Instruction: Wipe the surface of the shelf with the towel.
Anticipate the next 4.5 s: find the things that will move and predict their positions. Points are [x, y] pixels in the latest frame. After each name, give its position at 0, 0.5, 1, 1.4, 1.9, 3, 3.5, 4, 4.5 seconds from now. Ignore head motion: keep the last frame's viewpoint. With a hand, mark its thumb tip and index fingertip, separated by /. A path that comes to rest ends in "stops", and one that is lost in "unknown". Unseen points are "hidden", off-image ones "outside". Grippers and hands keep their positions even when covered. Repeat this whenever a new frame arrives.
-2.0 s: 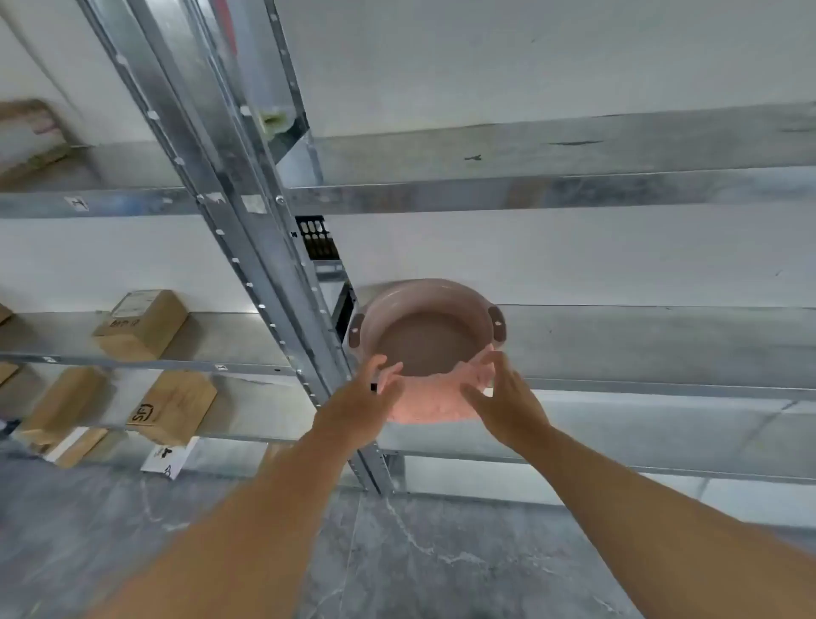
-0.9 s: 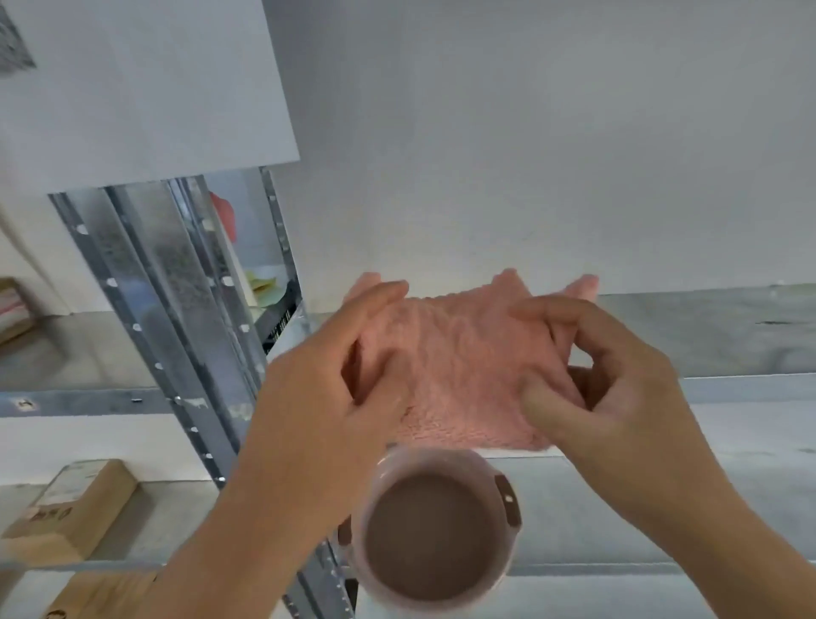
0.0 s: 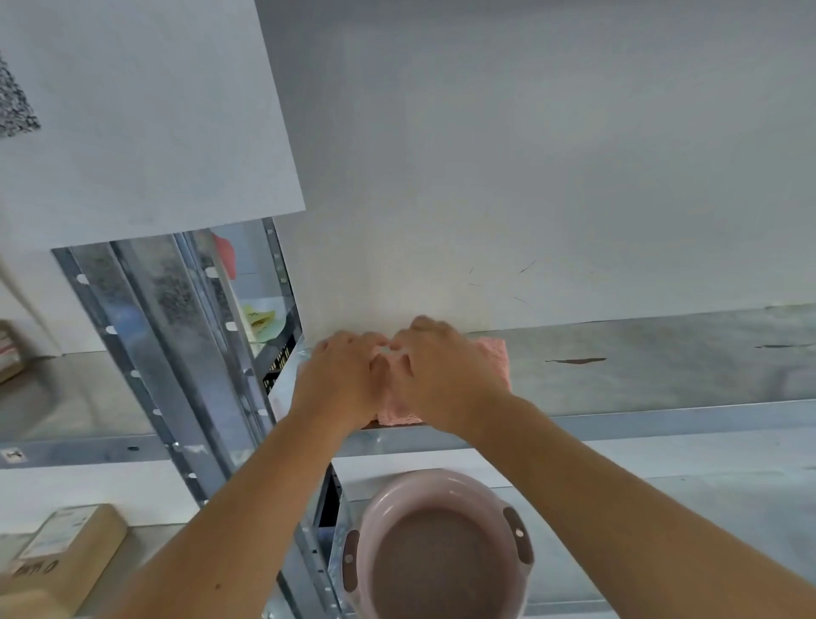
pink towel: [444, 379] [456, 379] [464, 377] [472, 391] [596, 368] [633, 379] [639, 373] [677, 362] [810, 365]
left hand: [380, 350]/[391, 343] [381, 356]/[394, 350] [384, 359]/[391, 348] [378, 369]/[387, 358] [388, 374]/[390, 358] [533, 363]/[519, 344] [578, 344]/[553, 330] [616, 355]/[591, 328] [721, 347]/[688, 319]
right hand: [403, 354]/[402, 363] [423, 374]/[427, 349] [432, 377]/[433, 350] [449, 397]/[442, 365] [569, 363]/[551, 339] [630, 390]/[573, 362] [634, 376]/[578, 357] [645, 358]/[622, 325] [810, 351]/[725, 349]

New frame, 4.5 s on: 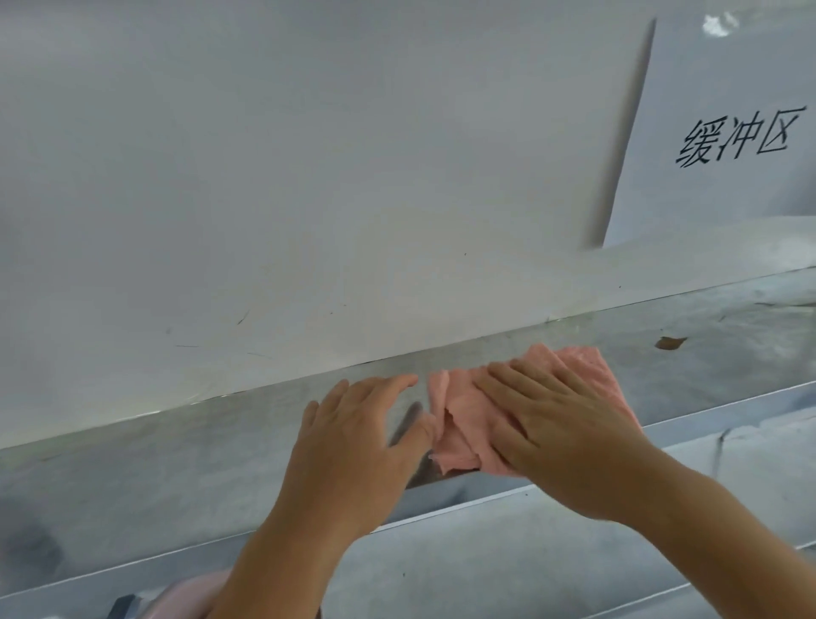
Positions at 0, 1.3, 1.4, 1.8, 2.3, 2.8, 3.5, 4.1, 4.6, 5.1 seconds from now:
pink towel: [530, 410] [536, 399] [532, 388] [619, 362] [671, 356] [669, 349] [707, 354] [697, 342] [697, 341] [754, 324]
left hand: [428, 405]/[417, 365] [464, 385]/[451, 348] [475, 375]/[458, 339] [566, 361]/[540, 327] [625, 346]/[589, 328] [624, 351]/[588, 337] [611, 355]/[582, 344] [622, 363]/[584, 346] [662, 349]/[622, 328] [737, 331]/[694, 308]
right hand: [499, 409]/[480, 386] [506, 403]/[479, 363] [494, 383]/[471, 351] [591, 362]/[556, 329] [644, 351]/[602, 328] [645, 349]/[603, 321] [739, 355]/[618, 344] [693, 342]/[613, 319] [668, 340]/[627, 310] [732, 323]/[680, 297]

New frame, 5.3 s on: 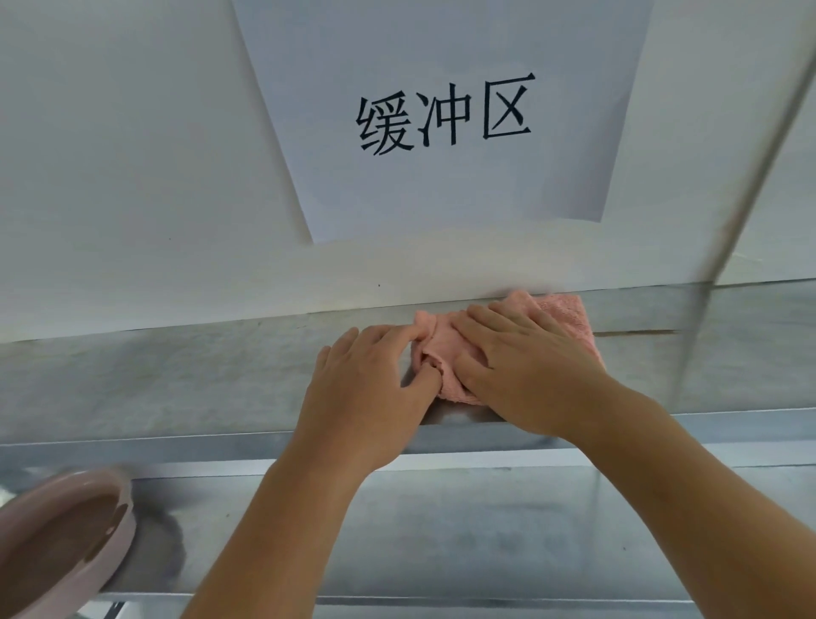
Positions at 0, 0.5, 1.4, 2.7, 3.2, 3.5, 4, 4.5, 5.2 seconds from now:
pink towel: [506, 348] [577, 349] [625, 344] [647, 352] [560, 375] [637, 352] [599, 362] [586, 369] [588, 373]
left hand: [432, 354]/[426, 321] [503, 355]/[489, 320] [534, 352]/[515, 323] [540, 363]/[513, 338] [466, 371]/[466, 340] [408, 382]/[417, 351] [341, 399]/[358, 371] [349, 391]/[366, 359] [480, 385]/[480, 348]
right hand: [457, 345]/[451, 308] [532, 344]/[515, 306] [605, 350]/[560, 313] [610, 353]/[571, 314] [505, 377]/[489, 325] [568, 336]/[577, 306] [539, 340]/[551, 315] [533, 352]/[525, 326] [537, 370]/[522, 318]

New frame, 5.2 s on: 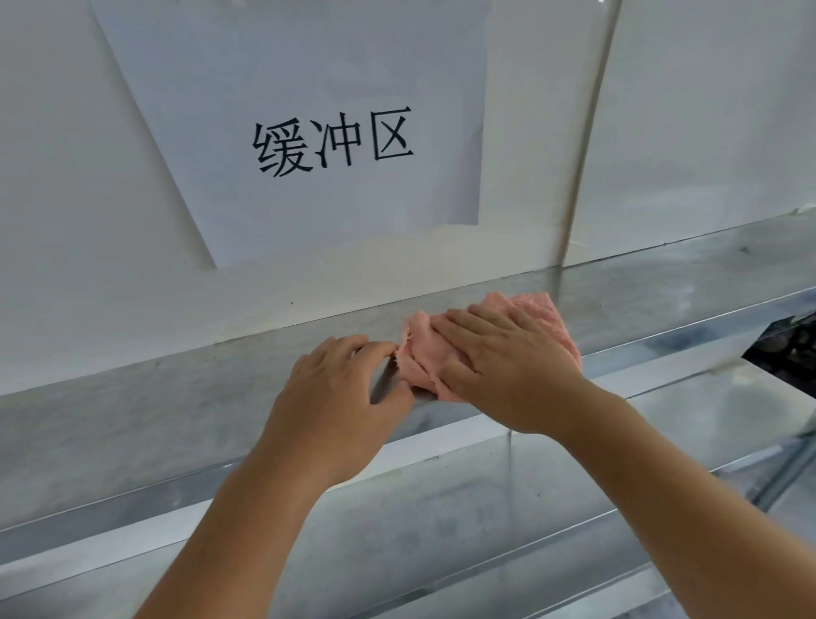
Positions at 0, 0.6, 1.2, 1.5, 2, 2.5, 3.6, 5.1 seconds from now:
pink towel: [488, 347] [496, 345] [555, 314] [567, 317] [560, 321] [531, 334] [460, 361] [321, 405]
left hand: [406, 374]/[399, 343] [426, 370]/[407, 341] [417, 370]/[413, 345] [416, 371]/[414, 344] [418, 372]/[414, 345] [418, 375]/[411, 343] [340, 396]/[337, 364] [70, 470]/[101, 420]
right hand: [450, 351]/[430, 312] [466, 354]/[437, 318] [541, 314]/[505, 292] [541, 304]/[504, 291] [520, 322]/[506, 291] [480, 335]/[472, 300] [390, 378]/[403, 327] [234, 398]/[283, 343]

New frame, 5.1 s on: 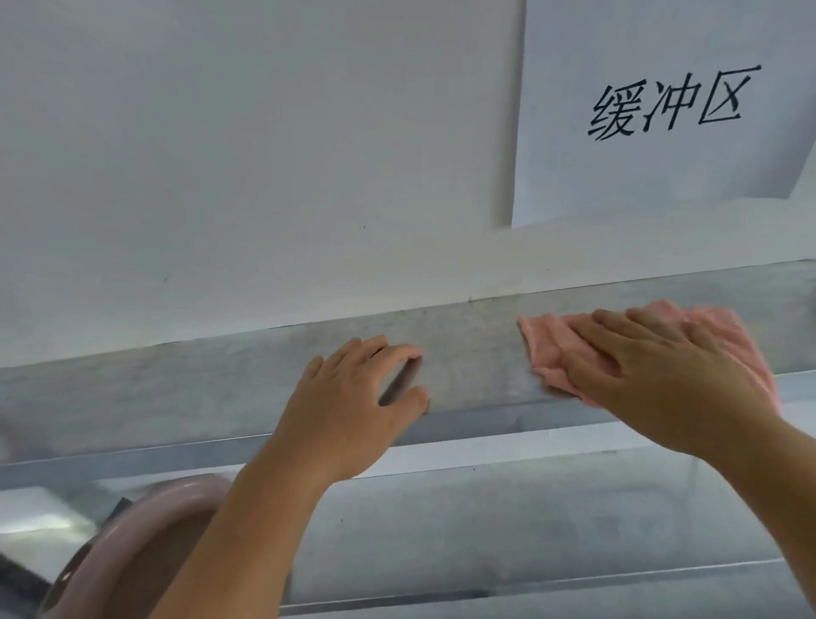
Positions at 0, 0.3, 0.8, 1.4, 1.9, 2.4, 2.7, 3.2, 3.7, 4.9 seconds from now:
pink towel: [648, 361] [539, 370] [363, 397] [231, 419] [101, 431] [42, 398] [26, 401] [14, 407] [7, 439] [357, 397]
left hand: [422, 384]/[422, 349] [380, 389]/[383, 354] [209, 419]/[241, 384] [51, 431]/[87, 411] outside/[3, 415] outside outside outside outside [238, 396]/[277, 370]
right hand: [572, 342]/[570, 303] [484, 359]/[483, 320] [298, 384]/[336, 345] [144, 410]/[236, 367] [20, 435]/[83, 397] outside outside outside outside [298, 380]/[315, 359]

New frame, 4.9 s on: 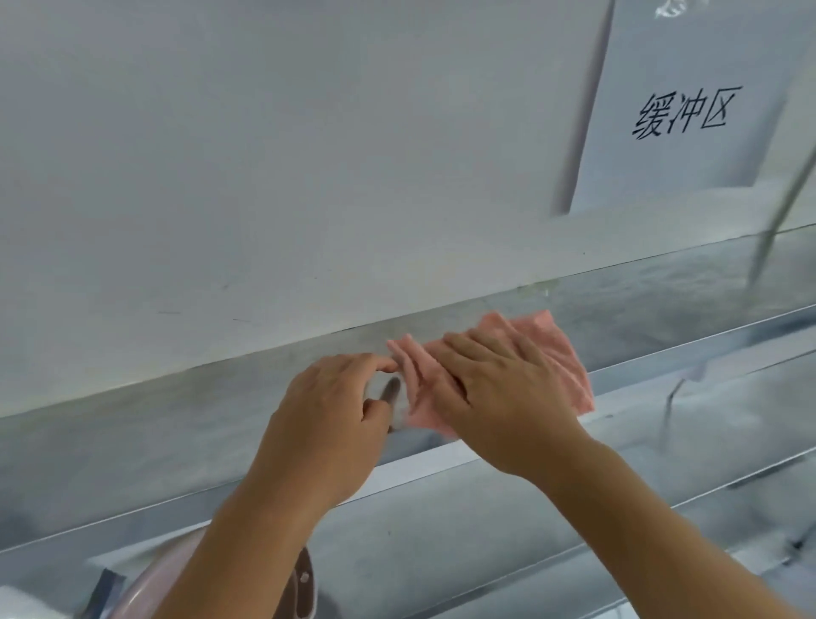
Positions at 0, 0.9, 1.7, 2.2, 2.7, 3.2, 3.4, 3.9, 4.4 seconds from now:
pink towel: [493, 374] [703, 306] [763, 296] [743, 300] [597, 314] [546, 323] [476, 335] [407, 371] [338, 393]
left hand: [377, 390]/[397, 362] [570, 333]/[571, 321] [597, 336]/[589, 325] [547, 357]/[549, 346] [420, 411]/[435, 380] [272, 457]/[312, 432] [226, 471]/[273, 437] [160, 467]/[206, 443] [95, 475]/[132, 458]
right hand: [442, 364]/[422, 348] [666, 296]/[621, 280] [716, 283]/[677, 279] [690, 279]/[657, 284] [515, 316]/[520, 291] [469, 325]/[465, 301] [390, 353]/[396, 318] [313, 379]/[332, 347] [238, 409]/[269, 365]

